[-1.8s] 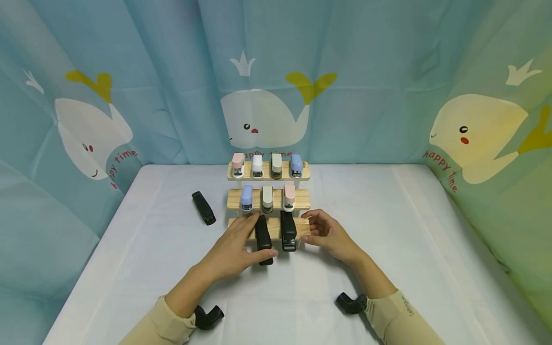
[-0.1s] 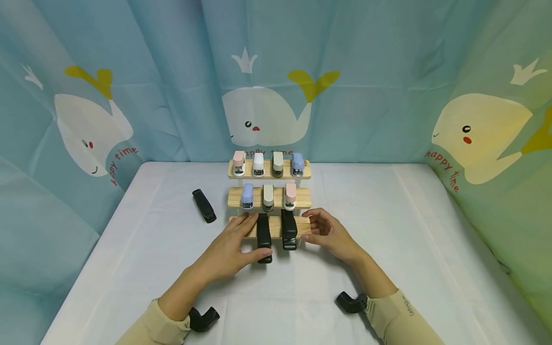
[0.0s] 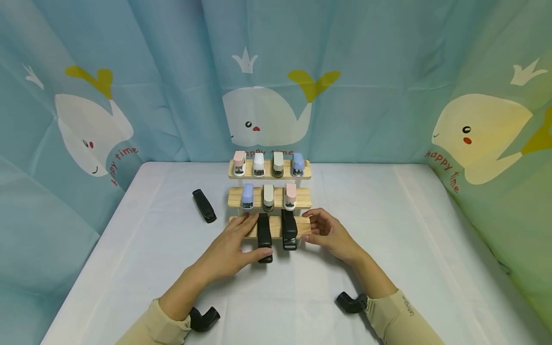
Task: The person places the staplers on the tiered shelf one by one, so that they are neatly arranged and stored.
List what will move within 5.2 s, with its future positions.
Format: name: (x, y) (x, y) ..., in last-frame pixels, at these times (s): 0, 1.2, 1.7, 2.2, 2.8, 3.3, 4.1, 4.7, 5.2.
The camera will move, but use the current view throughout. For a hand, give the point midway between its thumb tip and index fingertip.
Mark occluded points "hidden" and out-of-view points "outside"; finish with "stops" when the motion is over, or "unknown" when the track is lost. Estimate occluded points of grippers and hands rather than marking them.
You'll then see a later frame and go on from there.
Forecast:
left hand: (275, 230) (280, 225) (279, 226) (272, 230) (262, 231) (251, 229) (229, 214) (216, 205) (211, 203)

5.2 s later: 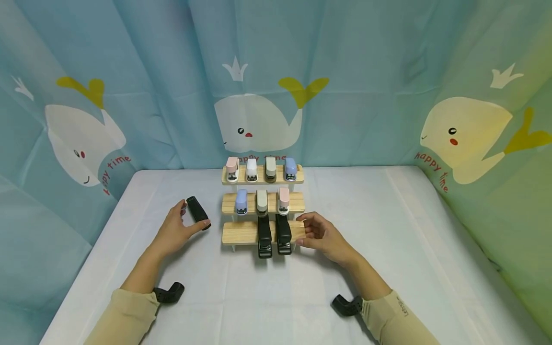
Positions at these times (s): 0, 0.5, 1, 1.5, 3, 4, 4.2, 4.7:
black stapler: (198, 213) (197, 212) (198, 212) (196, 212) (200, 218) (208, 226) (209, 227) (211, 230)
left hand: (206, 210) (206, 209) (207, 209) (207, 210) (210, 214) (218, 224) (219, 225) (222, 228)

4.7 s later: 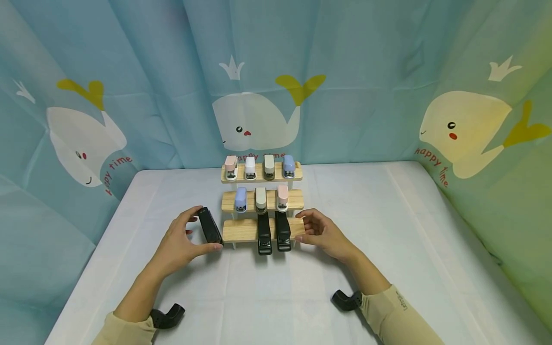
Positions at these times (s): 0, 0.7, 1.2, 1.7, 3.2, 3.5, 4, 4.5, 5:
black stapler: (210, 227) (218, 235) (229, 241) (235, 241) (243, 237) stops
left hand: (222, 226) (230, 234) (242, 238) (250, 239) (254, 236) (254, 235) (253, 233) (252, 233) (248, 231)

